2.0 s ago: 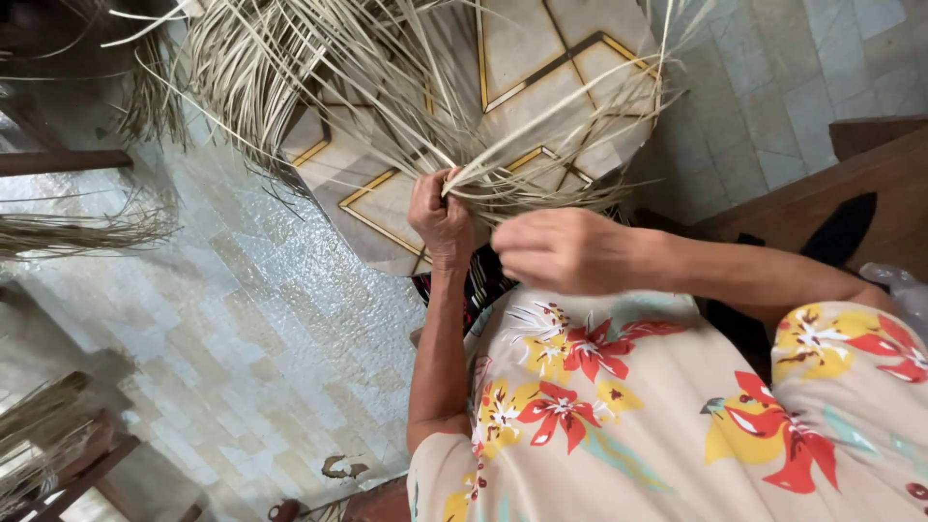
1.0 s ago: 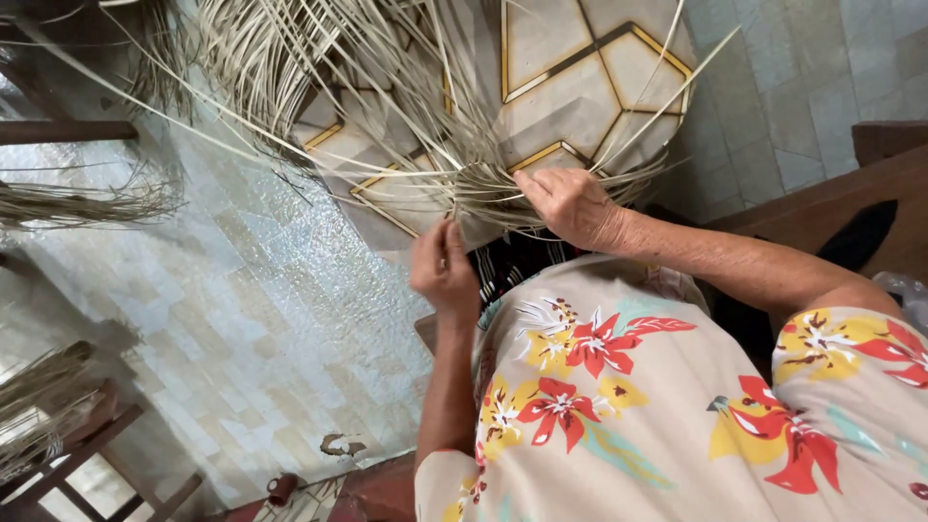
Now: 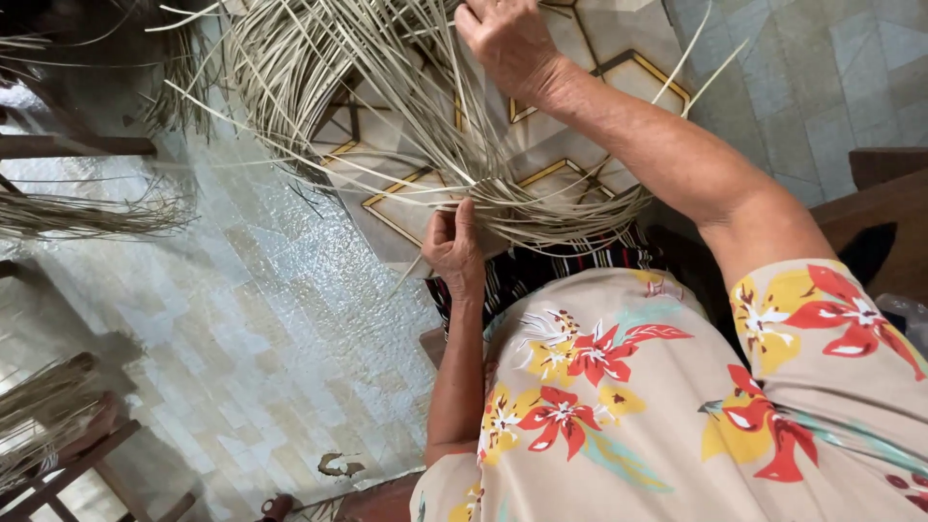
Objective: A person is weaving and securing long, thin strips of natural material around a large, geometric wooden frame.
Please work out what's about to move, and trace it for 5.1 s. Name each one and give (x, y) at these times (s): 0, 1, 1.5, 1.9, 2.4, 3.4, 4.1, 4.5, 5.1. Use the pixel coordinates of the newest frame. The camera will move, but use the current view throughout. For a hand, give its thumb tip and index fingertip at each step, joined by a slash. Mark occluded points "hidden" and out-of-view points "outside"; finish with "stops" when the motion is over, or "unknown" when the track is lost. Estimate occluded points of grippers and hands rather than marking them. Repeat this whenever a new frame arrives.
bundle of partly woven straw strips: (461, 168) (484, 160) (431, 225) (431, 225) (431, 225) (431, 225) (431, 225) (431, 225) (461, 194)
single long straw strip: hidden (437, 165) (485, 265) (462, 215) (499, 237) (557, 230) (417, 153) (513, 166) hidden
left hand: (466, 203)/(469, 218) (478, 236)/(501, 216) (436, 250)/(463, 252) (288, 228)/(287, 215) (470, 252)/(480, 209) (225, 248)/(244, 245) (478, 279)/(482, 277) (481, 294)/(481, 292) (438, 202)/(435, 184)
right hand: (491, 13)/(483, 31) (474, 331)/(489, 330) (505, 292)/(501, 291) (646, 213)/(637, 213) (527, 258)/(540, 269) (795, 234)/(792, 234) (468, 254)/(475, 266) (558, 157)/(567, 146) (534, 231)/(519, 185)

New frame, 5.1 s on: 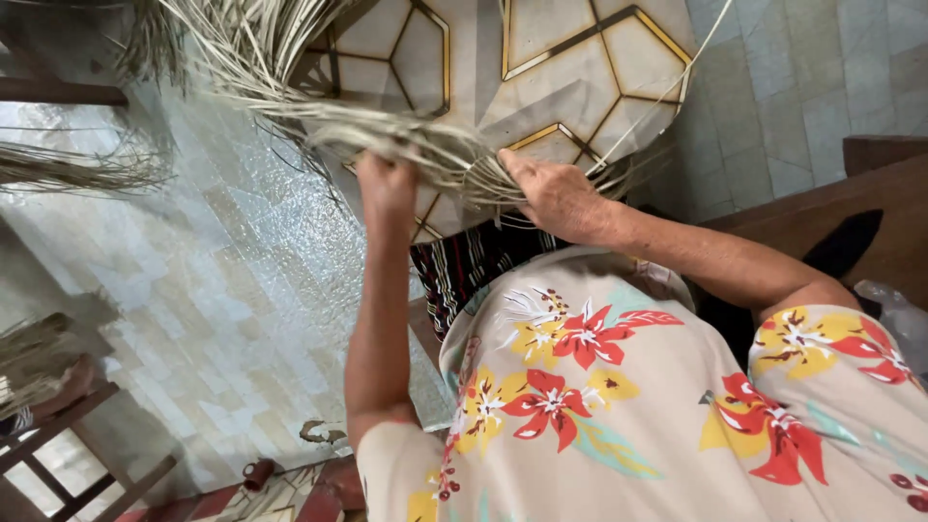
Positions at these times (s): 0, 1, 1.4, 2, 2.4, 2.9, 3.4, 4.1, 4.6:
bundle of partly woven straw strips: (442, 152) (469, 123) (465, 123) (428, 119) (422, 124) (412, 127) (422, 128) (436, 126) (446, 125)
left hand: (418, 161)/(416, 141) (466, 158)/(452, 144) (467, 156)/(459, 150) (455, 153)/(459, 151) (458, 150)/(462, 149) (456, 154)/(462, 164) (454, 164)/(459, 168) (466, 154)/(470, 155) (463, 156)/(468, 162)
right hand: (519, 198)/(505, 148) (527, 188)/(524, 136) (525, 187)/(523, 131) (463, 141)/(463, 147) (460, 143)/(468, 140) (452, 153)/(451, 147) (465, 169)/(453, 156) (467, 161)/(475, 153) (490, 169)/(507, 163)

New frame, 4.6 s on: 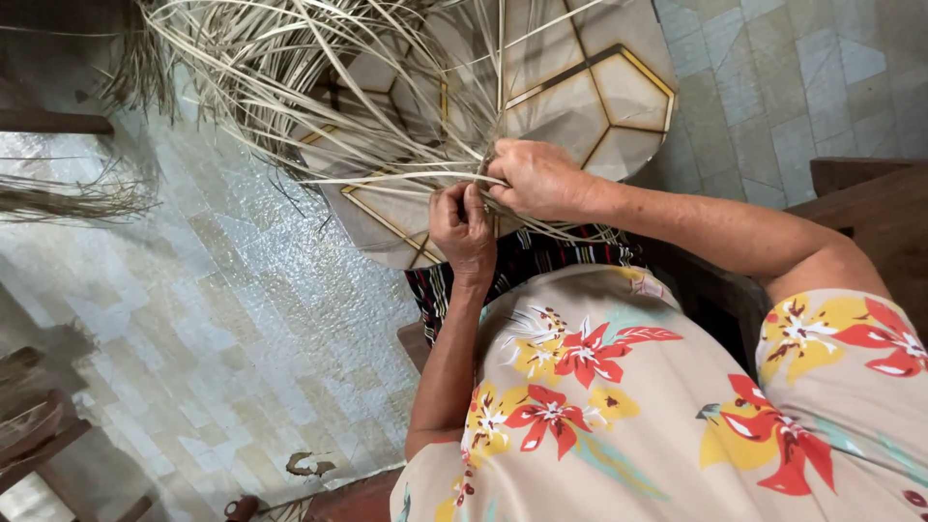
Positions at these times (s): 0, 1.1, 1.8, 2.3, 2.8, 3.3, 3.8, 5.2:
bundle of partly woven straw strips: (452, 157) (430, 154) (446, 154) (457, 156) (453, 157) (455, 158) (418, 153) (453, 159)
right hand: (491, 197)/(507, 191) (459, 182)/(450, 179) (471, 166)/(472, 157) (489, 185)/(504, 179) (487, 182)/(497, 177) (489, 198)/(492, 195) (442, 187)/(432, 200) (493, 176)/(502, 170)

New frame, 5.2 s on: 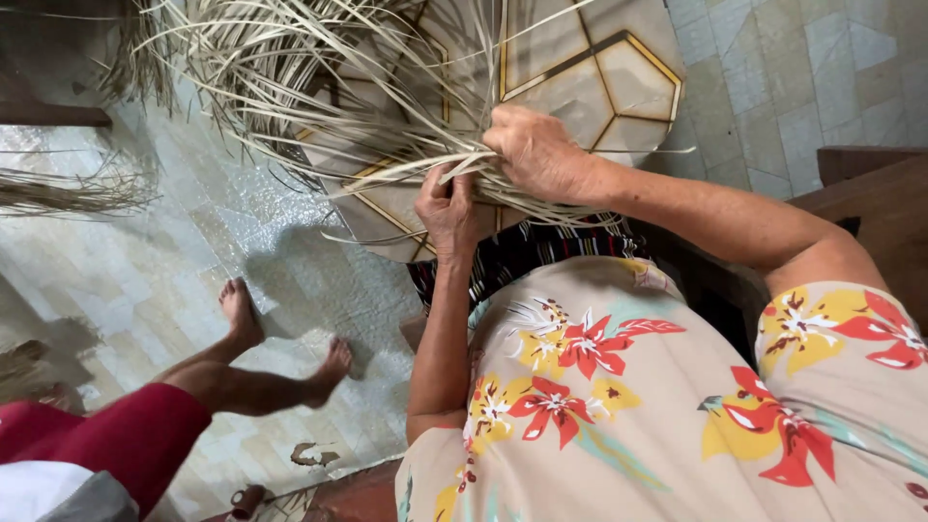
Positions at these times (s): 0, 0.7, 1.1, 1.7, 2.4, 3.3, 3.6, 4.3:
bundle of partly woven straw strips: (452, 148) (438, 139) (437, 142) (455, 148) (441, 144) (445, 166) (456, 163) (424, 163)
left hand: (467, 163)/(468, 164) (463, 162)/(468, 162) (449, 158)/(454, 194) (460, 158)/(463, 169) (450, 157)/(447, 157) (431, 199)/(431, 192) (444, 180)/(443, 206) (425, 187)/(395, 206)
right hand: (494, 165)/(502, 158) (469, 161)/(471, 170) (452, 136)/(473, 142) (495, 176)/(513, 169) (498, 203)/(492, 182) (489, 206)/(474, 196) (496, 155)/(486, 133) outside/(398, 12)

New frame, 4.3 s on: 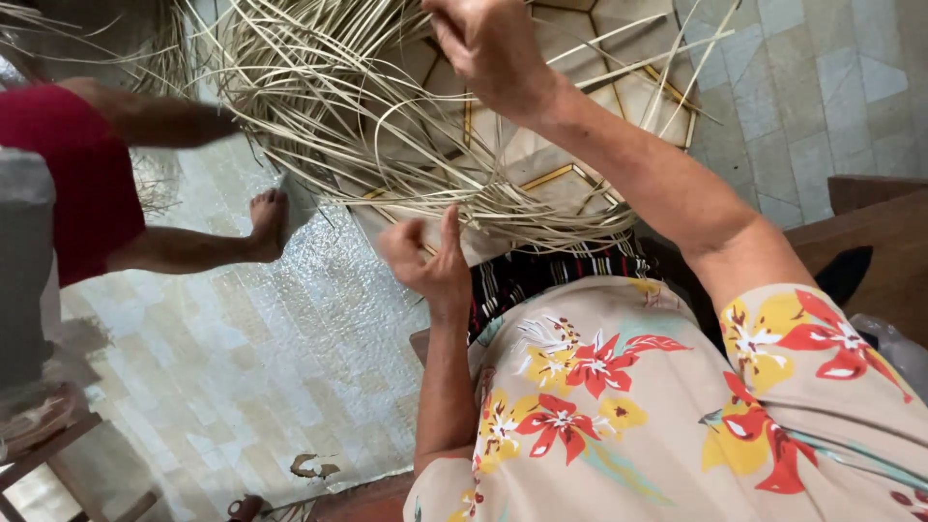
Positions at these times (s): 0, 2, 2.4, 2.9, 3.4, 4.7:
single long straw strip: hidden (606, 155) hidden hidden hidden (510, 263)
left hand: (453, 207)/(423, 224) (454, 235)/(451, 219) (400, 226)/(437, 186) (436, 214)/(437, 204) (453, 221)/(461, 196) (470, 221)/(488, 248)
right hand: (440, 27)/(439, 45) (377, 91)/(411, 91) (378, 126)/(412, 140) (462, 30)/(437, 35) (294, 56)/(303, 95) (527, 302)/(534, 305)

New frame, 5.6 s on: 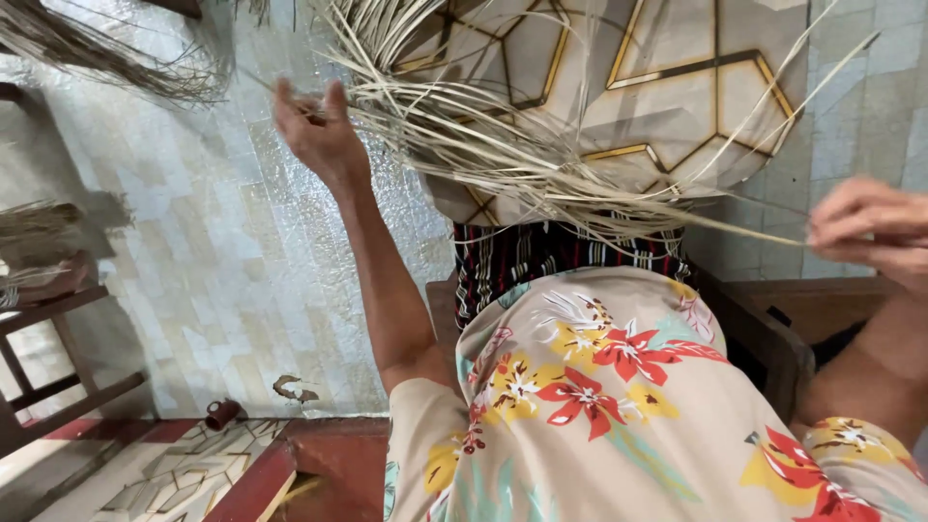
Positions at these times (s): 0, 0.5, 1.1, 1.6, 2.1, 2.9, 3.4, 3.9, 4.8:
bundle of partly woven straw strips: (508, 165) (508, 165) (508, 165) (508, 165) (574, 121) (548, 144) (514, 128) (528, 133) (541, 145)
single long straw strip: (609, 194) (587, 184) (561, 173) (674, 62) hidden hidden hidden hidden hidden
left hand: (335, 84)/(282, 82) (549, 194)/(551, 189) (526, 238)/(533, 243) (493, 205)/(496, 208) (552, 109)/(548, 112) (531, 172)/(528, 168) (516, 180)/(521, 186) (524, 177)/(530, 176) (538, 174)/(544, 179)
right hand: (814, 252)/(805, 245) (559, 191)/(569, 196) (637, 99)/(642, 83) (574, 252)/(572, 212) (587, 205)/(579, 183) (567, 215)/(553, 190) (518, 176)/(521, 178) (533, 192)/(543, 192) (558, 192)/(570, 190)

